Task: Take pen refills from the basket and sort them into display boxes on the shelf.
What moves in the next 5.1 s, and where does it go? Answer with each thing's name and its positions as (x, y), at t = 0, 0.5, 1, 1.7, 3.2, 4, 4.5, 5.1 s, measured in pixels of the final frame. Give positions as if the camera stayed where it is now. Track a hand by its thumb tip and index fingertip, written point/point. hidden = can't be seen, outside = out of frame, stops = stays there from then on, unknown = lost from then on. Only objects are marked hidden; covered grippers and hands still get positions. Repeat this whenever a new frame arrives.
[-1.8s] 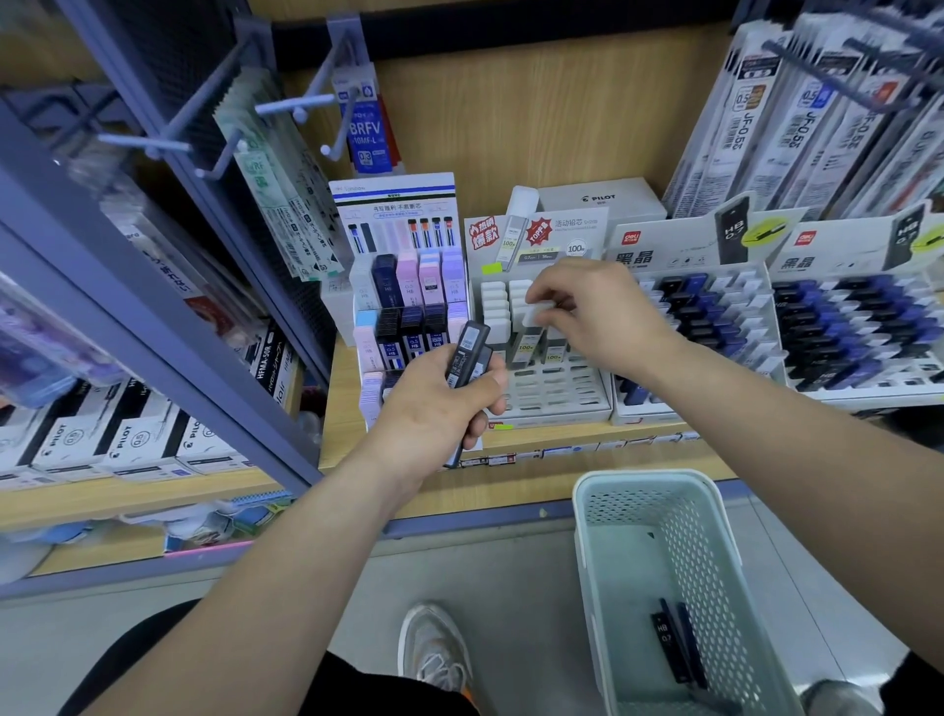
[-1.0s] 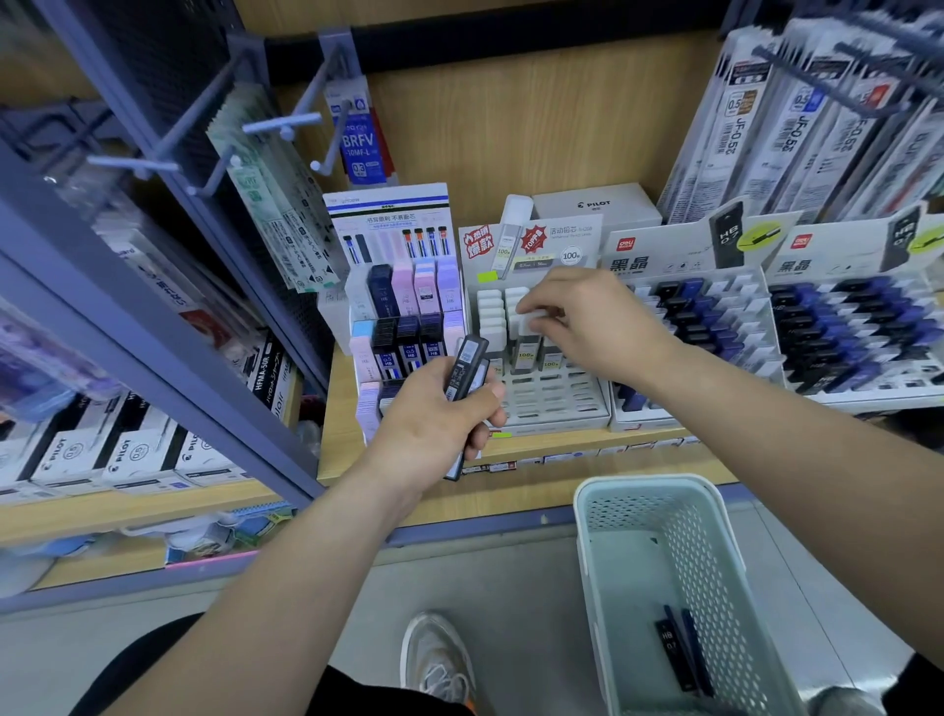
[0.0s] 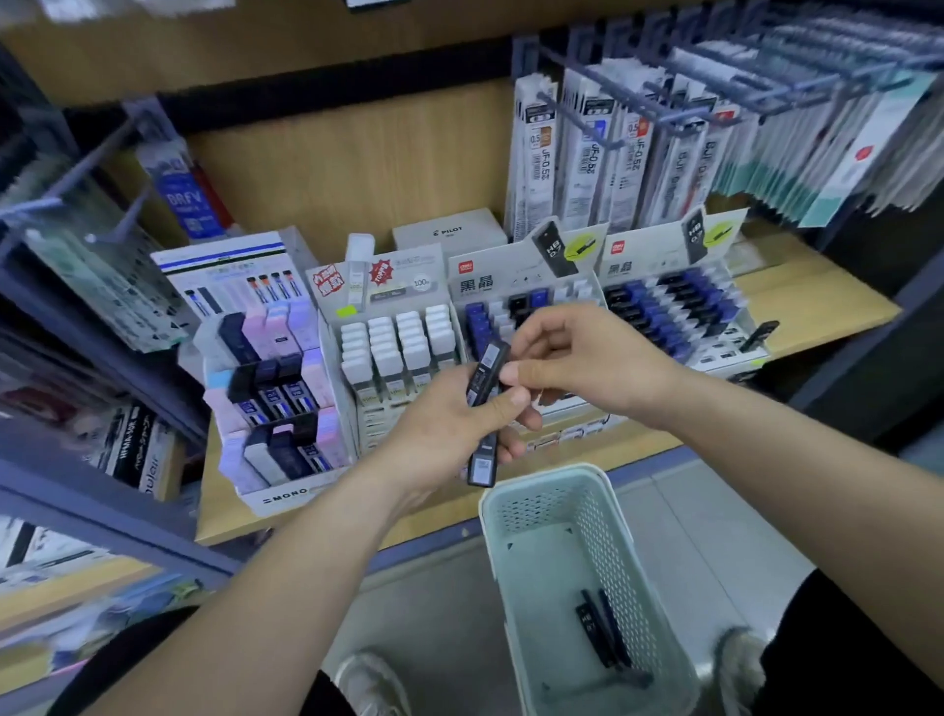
black lead refill case: (485, 376) (589, 383) (575, 369) (597, 357) (747, 335) (768, 328) hidden hidden
black HB 0.7 lead refill case: (482, 458) (574, 465) (523, 465) hidden (654, 373) (657, 376) (652, 375) (645, 365)
clear lead refill case: hidden hidden (553, 359) (546, 363) (639, 372) (642, 374) (635, 369) (596, 358)
left hand: (524, 390)/(529, 395) (622, 404)/(621, 399) (592, 394)/(577, 389) (592, 386)/(570, 377) (665, 380)/(665, 384) (664, 386)/(664, 388) (663, 386)/(657, 381) (629, 372)/(619, 365)
right hand: (501, 376)/(512, 366) (589, 379)/(601, 362) (592, 339)/(596, 346) (616, 346)/(616, 325) (760, 324)/(749, 319) (782, 309)/(757, 311) (726, 304)/(714, 310) (678, 348)/(677, 345)

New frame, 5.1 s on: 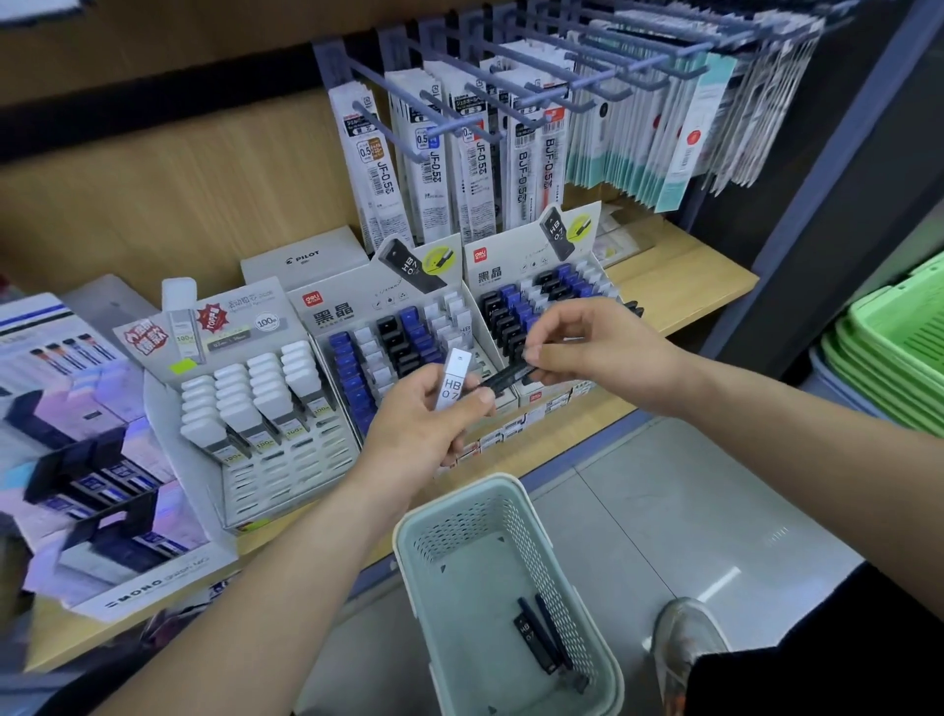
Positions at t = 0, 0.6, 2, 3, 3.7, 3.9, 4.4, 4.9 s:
black HB 0.7 lead refill case: (504, 379) (484, 423) (430, 405) stops
clear lead refill case: (451, 381) (415, 381) (352, 432) (498, 324) (477, 336) (476, 336) (471, 324) hidden
left hand: (486, 391)/(477, 384) (461, 398)/(447, 381) (357, 449)/(359, 437) (419, 402)/(414, 376) (448, 416)/(427, 348) (448, 416)/(430, 348) (440, 413)/(432, 349) (488, 625)/(479, 591)
right hand: (531, 358)/(531, 355) (486, 420)/(469, 380) (426, 388)/(410, 384) (497, 291)/(481, 273) (485, 327)/(474, 319) (482, 328)/(468, 321) (474, 322)/(466, 302) (584, 547)/(587, 532)

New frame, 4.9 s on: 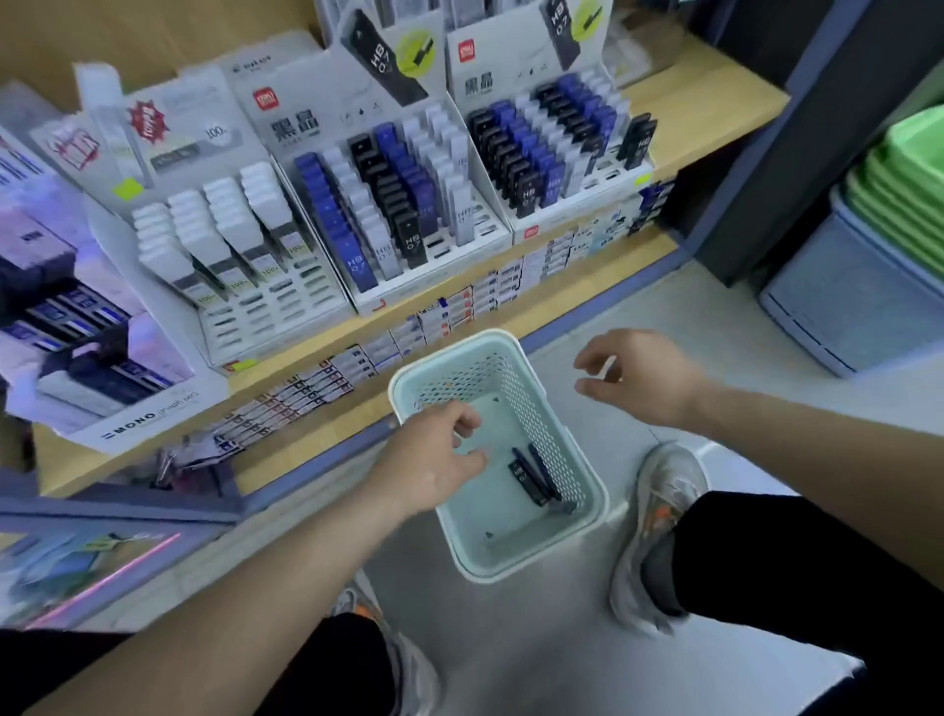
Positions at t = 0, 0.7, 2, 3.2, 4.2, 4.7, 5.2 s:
black lead refill case: hidden hidden hidden (486, 396) (610, 168) (609, 167) (598, 173)
blue lead refill case: hidden hidden hidden (481, 339) (482, 228) (486, 234) (469, 237)
blue lead refill case: hidden hidden (536, 469) (451, 336) (458, 229) (462, 237) (444, 240)
black lead refill case: (528, 483) (542, 490) (555, 504) hidden hidden hidden hidden
left hand: (485, 453)/(476, 427) (543, 478)/(519, 467) (554, 482)/(552, 479) (505, 364)/(514, 345) (501, 233)/(487, 241) (506, 243)/(494, 248) (492, 245)/(481, 247)
right hand: (579, 382)/(582, 371) (567, 442)/(581, 466) (567, 445)/(585, 473) (500, 341)/(504, 338) (636, 136)/(632, 129) (635, 136)/(622, 132) (614, 152)/(597, 153)

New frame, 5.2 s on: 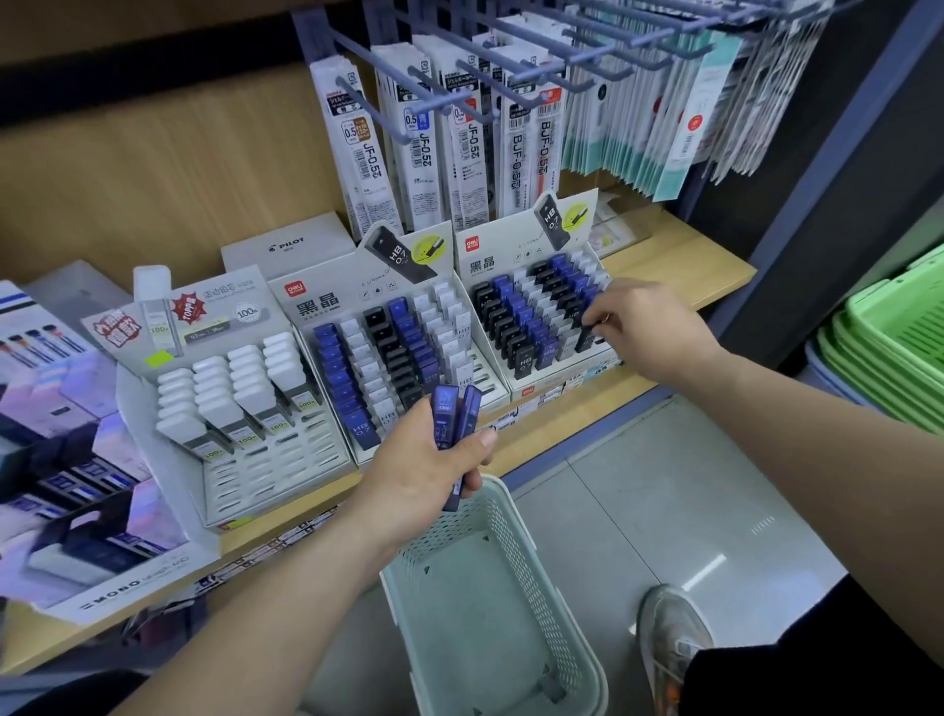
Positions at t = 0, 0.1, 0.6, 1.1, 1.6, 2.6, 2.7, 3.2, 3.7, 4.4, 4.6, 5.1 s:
blue lead refill case: (468, 415) (464, 412) (482, 399) (482, 376) (475, 385) (435, 383) (434, 382) hidden hidden hidden hidden hidden
blue lead refill case: (444, 418) (440, 415) (444, 411) (429, 415) (413, 419) (335, 475) (337, 472) (358, 451) (395, 433) (445, 394) (446, 390) (436, 395)
black lead refill case: hidden hidden hidden hidden hidden hidden hidden (322, 470) (335, 467) (352, 462) (358, 452) (369, 436)
left hand: (489, 425)/(479, 424) (485, 422)/(475, 422) (488, 412)/(488, 412) (469, 413)/(466, 415) (457, 420)/(451, 415) (354, 477)/(351, 457) (351, 477)/(345, 459) (370, 473)/(352, 453) (415, 464)/(396, 449) (364, 466)/(371, 445) (367, 462)/(375, 444) (371, 457)/(374, 435)
right hand: (602, 324)/(586, 323) (594, 321)/(583, 318) (484, 376)/(491, 375) (496, 343)/(503, 335) (472, 374)/(487, 356) (444, 374)/(430, 368) (438, 371)/(424, 367) (376, 383)/(375, 393) (421, 393)/(416, 378) (455, 374)/(441, 374) (452, 363)/(438, 360) (431, 385)/(415, 371)

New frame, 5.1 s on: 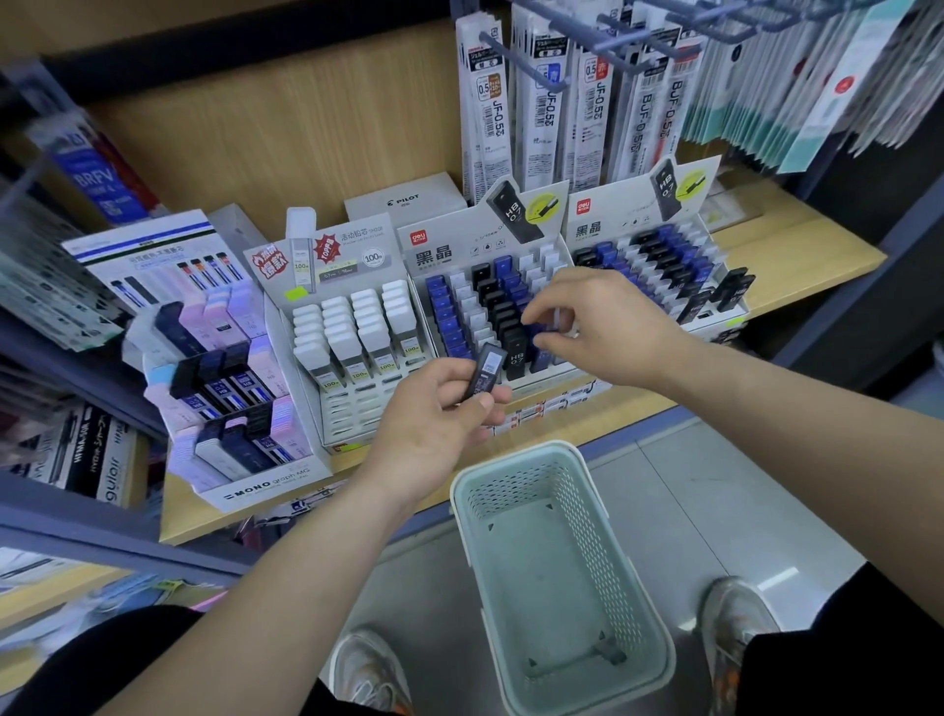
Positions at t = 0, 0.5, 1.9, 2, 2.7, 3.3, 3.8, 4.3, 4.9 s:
black lead refill case: (484, 375) (571, 369) (747, 256) (745, 256) (725, 270) (722, 275) (731, 279) (724, 286) (724, 286)
left hand: (483, 396)/(489, 374) (580, 383)/(575, 366) (665, 384)/(649, 341) (666, 380)/(649, 339) (664, 376)/(648, 341) (664, 377)/(649, 341) (650, 399)/(642, 369) (563, 607)/(555, 581) (624, 638)/(619, 644)
right hand: (539, 336)/(525, 323) (558, 335)/(582, 341) (771, 232)/(765, 224) (764, 231)/(756, 224) (744, 255)/(733, 251) (739, 254)/(723, 258) (744, 281)/(731, 265) (648, 593)/(651, 577) (641, 595)/(659, 630)

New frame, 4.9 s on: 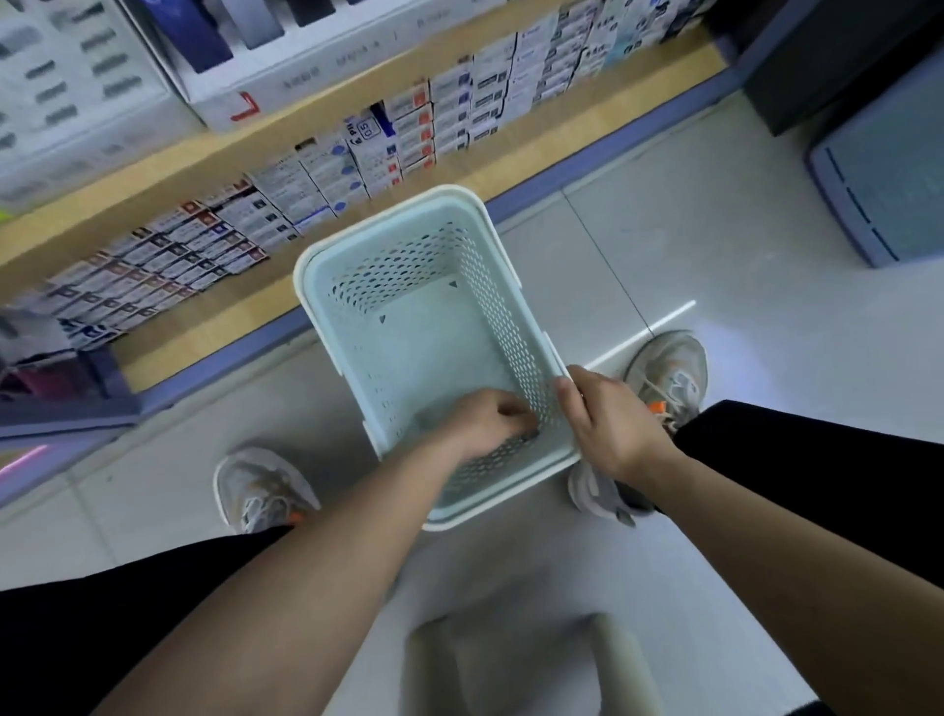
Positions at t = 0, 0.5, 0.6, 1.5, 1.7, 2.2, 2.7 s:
clear lead refill case: (527, 428) (514, 406) (502, 398) (350, 360) (351, 309) (344, 92) outside
left hand: (537, 416)/(531, 421) (495, 430)/(501, 402) (484, 420)/(492, 393) (327, 396)/(266, 358) (358, 364)/(290, 304) (372, 238)/(350, 203) (285, 157)/(275, 51)
right hand: (557, 375)/(575, 409) (554, 378)/(568, 408) (557, 379)/(560, 391) (444, 333)/(449, 307) (452, 268)/(449, 203) (357, 45)/outside outside

